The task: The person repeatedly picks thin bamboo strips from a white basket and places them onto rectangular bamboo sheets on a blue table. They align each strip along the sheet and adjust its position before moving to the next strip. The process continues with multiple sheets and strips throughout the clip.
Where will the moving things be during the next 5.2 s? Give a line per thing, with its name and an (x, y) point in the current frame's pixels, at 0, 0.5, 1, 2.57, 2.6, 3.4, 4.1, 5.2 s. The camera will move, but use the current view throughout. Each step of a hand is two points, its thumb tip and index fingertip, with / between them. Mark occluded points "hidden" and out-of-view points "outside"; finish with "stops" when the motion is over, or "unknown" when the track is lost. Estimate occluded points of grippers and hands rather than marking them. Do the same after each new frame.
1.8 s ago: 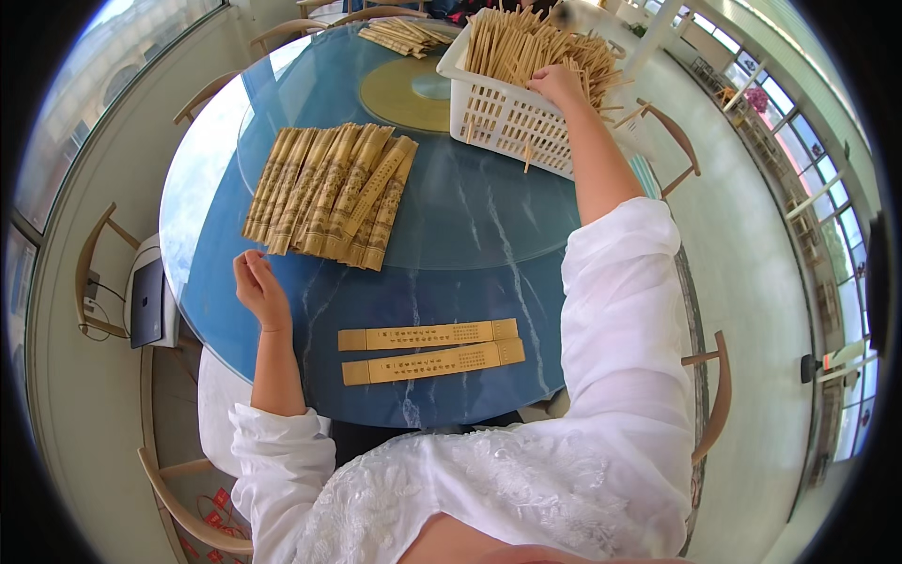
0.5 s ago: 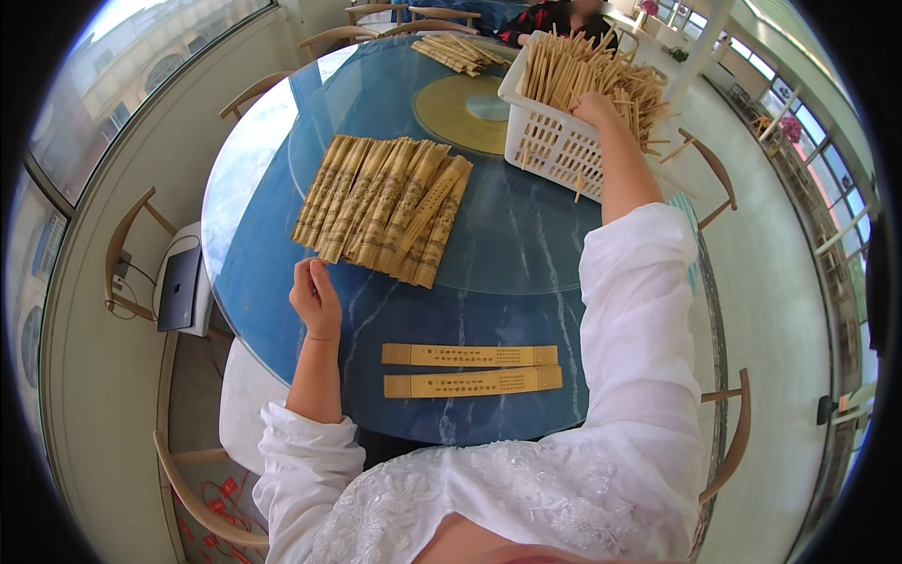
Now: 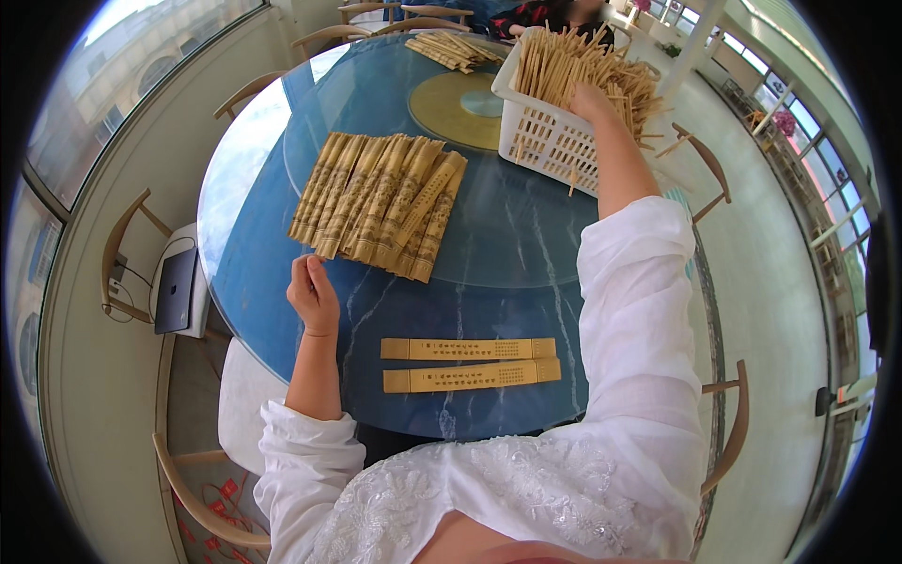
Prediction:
first pair of bamboo chopsticks: hidden (607, 50) (509, 274) (516, 283) (517, 285) (528, 279) (569, 352) (546, 346)
left hand: (308, 257)/(320, 262) (324, 256)/(334, 261) (489, 309)/(502, 286) (491, 326)/(495, 315) (491, 326)/(495, 315) (487, 324)/(492, 306) (477, 386)/(482, 366) (453, 380)/(451, 375)
right hand: (565, 98)/(571, 97) (606, 24)/(613, 18) (496, 251)/(502, 247) (490, 306)/(495, 299) (490, 307)/(495, 300) (501, 297)/(504, 291) (583, 374)/(585, 372) (556, 377)/(547, 367)

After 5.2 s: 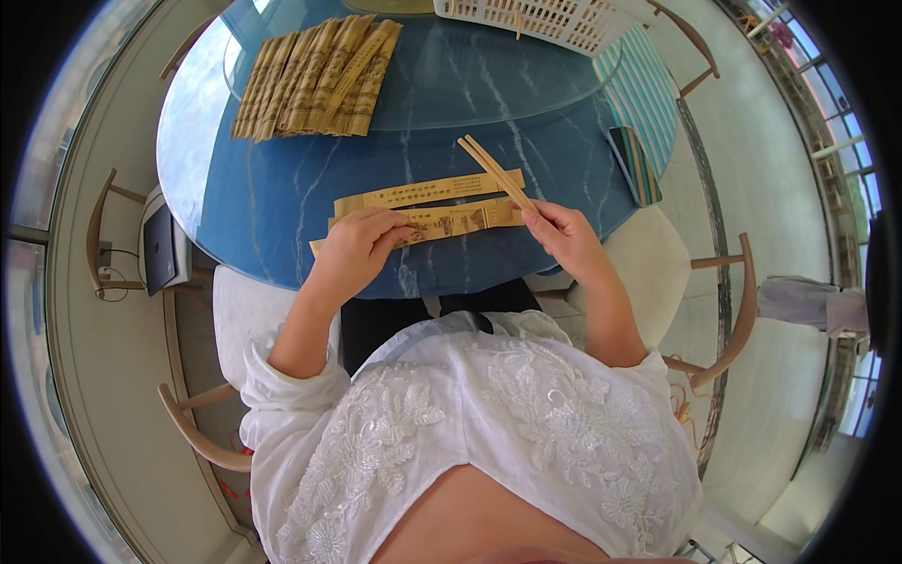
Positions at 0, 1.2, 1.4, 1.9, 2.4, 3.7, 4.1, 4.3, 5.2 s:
first pair of bamboo chopsticks: (506, 183) (582, 170) (559, 167) (464, 196) (469, 195) (486, 198) (551, 229) stops
first printed tan paper sleeve: (423, 226) (442, 218) (269, 150) (365, 252) (371, 247) (376, 259) stops
left hand: (404, 230)/(402, 225) (339, 245)/(342, 241) (313, 244)/(312, 241) (440, 253)/(453, 248) (454, 267)/(458, 244) (456, 251)/(457, 233) (446, 243)/(446, 225) unknown
right hand: (521, 215)/(513, 209) (558, 190)/(559, 191) (537, 199)/(538, 196) (459, 246)/(461, 238) (469, 240)/(470, 234) (497, 228)/(496, 211) (553, 238)/(544, 214) (556, 234)/(544, 209) (544, 236)/(531, 217)

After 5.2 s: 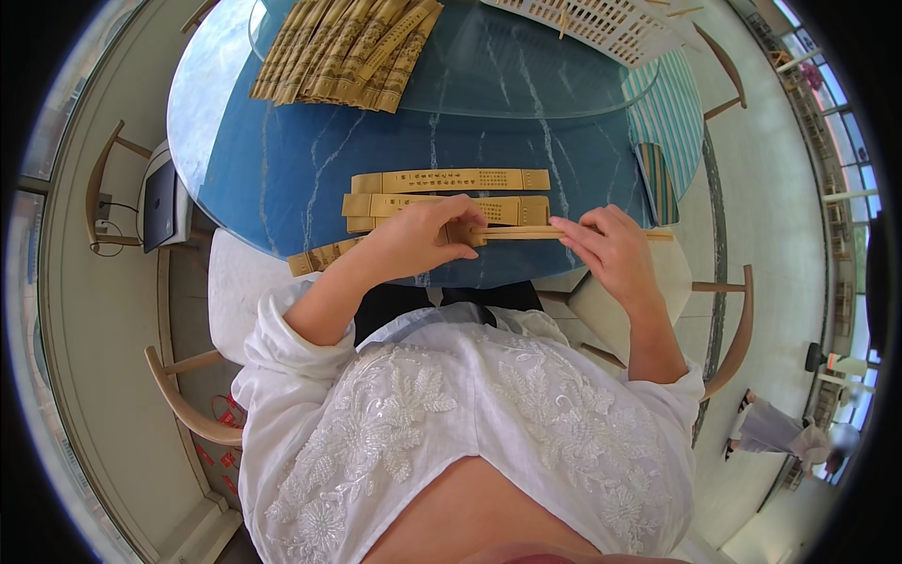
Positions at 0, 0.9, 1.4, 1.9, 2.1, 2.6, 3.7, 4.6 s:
first pair of bamboo chopsticks: (571, 233) (577, 227) (569, 217) (552, 219) (524, 218) (518, 210) hidden hidden
first printed tan paper sleeve: (383, 245) (394, 249) (412, 252) (411, 249) (409, 244) (417, 247) (421, 279) hidden
left hand: (470, 252)/(476, 224) (482, 228)/(491, 211) (493, 218)/(498, 202) (463, 241)/(466, 237) (448, 240)/(451, 238) (458, 236)/(459, 238) (493, 228)/(500, 230) (480, 231)/(497, 175)
right hand: (565, 242)/(555, 220) (571, 238)/(557, 221) (542, 230)/(525, 211) (522, 236)/(509, 207) (576, 209)/(574, 178) (593, 191)/(594, 171) (471, 248)/(480, 241) (493, 210)/(494, 194)

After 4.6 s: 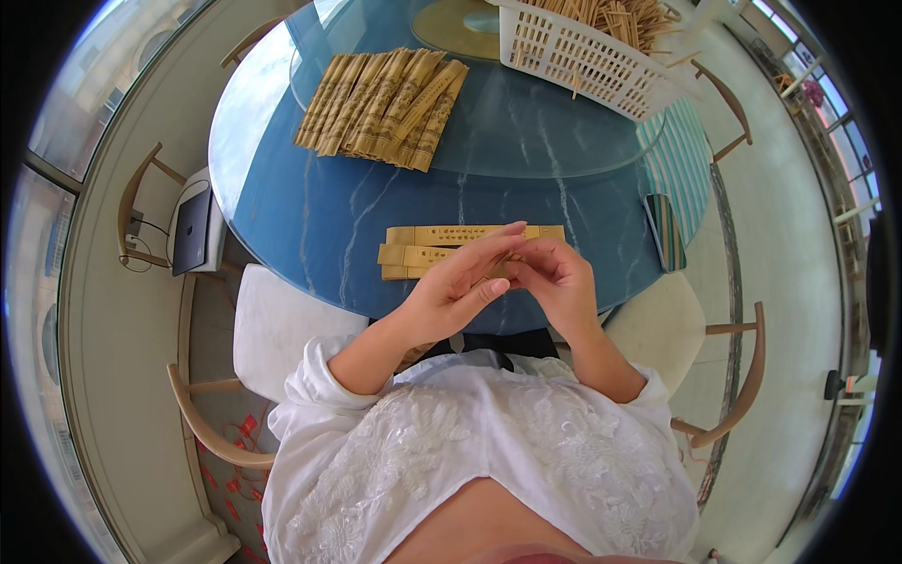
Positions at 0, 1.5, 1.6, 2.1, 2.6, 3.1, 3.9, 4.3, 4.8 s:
second pair of bamboo chopsticks: hidden hidden hidden hidden (582, 1) outside (372, 232) (382, 258) (411, 264)
single bamboo chopstick: hidden hidden hidden hidden hidden outside (564, 195) (555, 228) (522, 232)
left hand: (503, 281)/(518, 232) (399, 161)/(385, 146) (399, 165)/(387, 150) (397, 172)/(397, 158) (393, 168)/(395, 163) (402, 152)/(401, 135) (287, 212)/(308, 196) (297, 239)/(313, 227) (345, 233)/(361, 224)
right hand: (514, 263)/(515, 248) (615, 30)/(616, 22) (605, 22)/(606, 15) (590, 47)/(592, 44) (590, 15)/(593, 18) outside (531, 195)/(521, 171) (523, 232)/(509, 216) (492, 234)/(484, 216)

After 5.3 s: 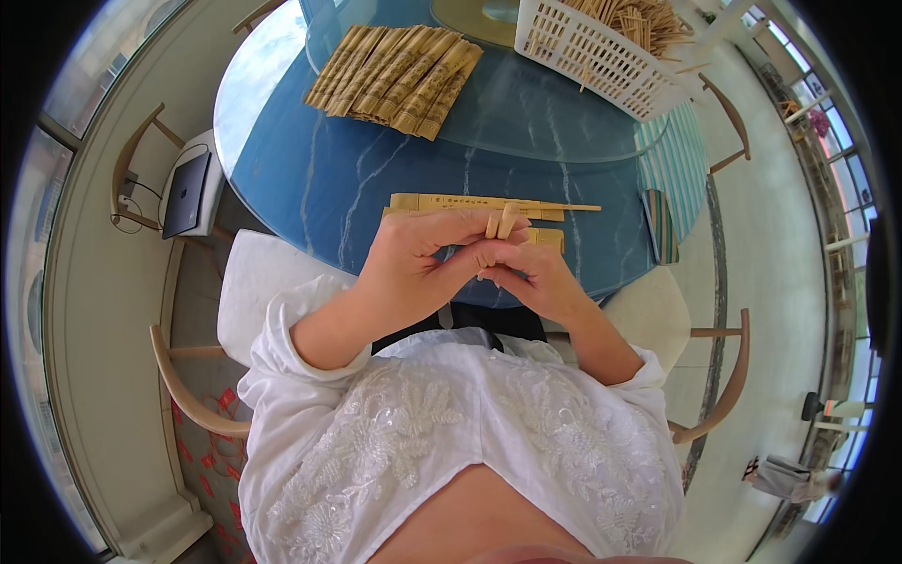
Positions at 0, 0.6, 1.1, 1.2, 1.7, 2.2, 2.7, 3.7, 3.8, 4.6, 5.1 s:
second pair of bamboo chopsticks: (499, 233) (523, 237) (497, 212) (498, 210) (533, 213) (522, 217) (568, 211) (569, 206) (569, 207) (485, 221) (509, 212)
second printed tan paper sleeve: (472, 230) (472, 230) (472, 230) (472, 230) (472, 230) (472, 230) (472, 230) (470, 237) (471, 237) (408, 209) (440, 222)
left hand: (494, 249)/(505, 232) (457, 145)/(474, 142) (496, 160)/(509, 150) (502, 168)/(511, 157) (544, 228)/(549, 215) (526, 231)/(526, 231) (506, 251)/(513, 229) (509, 253)/(515, 246) (510, 251)/(515, 244) (359, 161)/(374, 148) (345, 213)/(314, 212)
right hand: (483, 278)/(473, 258) (560, 224)/(563, 208) (513, 227)/(519, 195) (510, 238)/(528, 187) (494, 247)/(482, 252) (485, 253)/(471, 255) (584, 249)/(582, 232) (581, 242)/(585, 222) (581, 242)/(585, 222) (485, 275)/(483, 266) (506, 260)/(509, 262)

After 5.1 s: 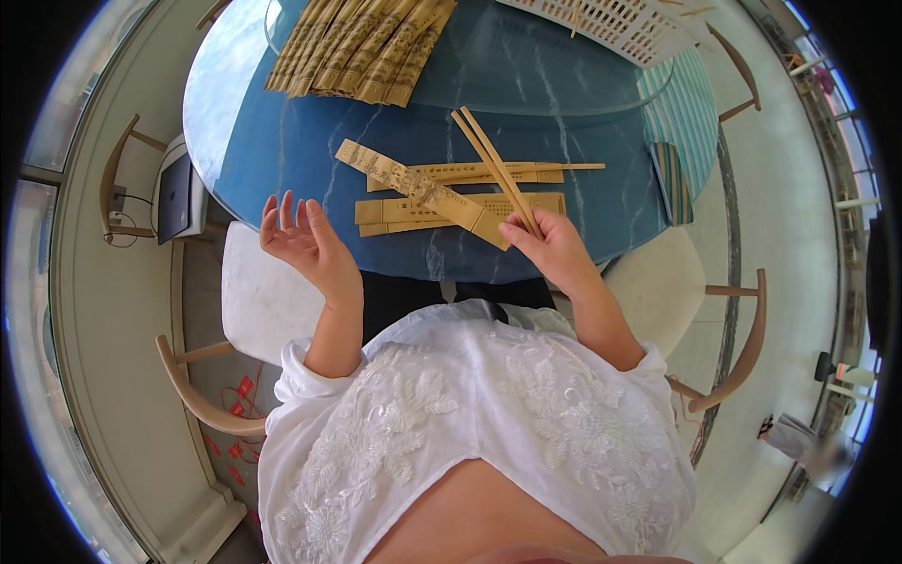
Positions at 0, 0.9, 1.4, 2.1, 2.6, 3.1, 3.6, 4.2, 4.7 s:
second pair of bamboo chopsticks: (500, 176) (502, 173) (492, 182) (576, 230) (573, 230) (575, 232) (578, 234) (577, 230) (574, 223)
second printed tan paper sleeve: (426, 193) (409, 219) (408, 228) (394, 222) (394, 219) (392, 239) (395, 238) (394, 239) (389, 243)
left hand: (316, 201)/(283, 205) (484, 251)/(497, 228) (486, 247)/(494, 230) (476, 228)/(475, 214) (477, 232)/(481, 213) (481, 245)/(485, 221) (484, 243)/(487, 224) (482, 244)/(486, 219) (476, 245)/(487, 210)
right hand: (500, 231)/(504, 232) (505, 231)/(496, 211) (509, 232)/(502, 210) (585, 243)/(580, 216) (587, 243)/(575, 219) (588, 243)/(575, 221) (588, 244)/(576, 224) (586, 239)/(572, 222) (578, 230)/(560, 212)

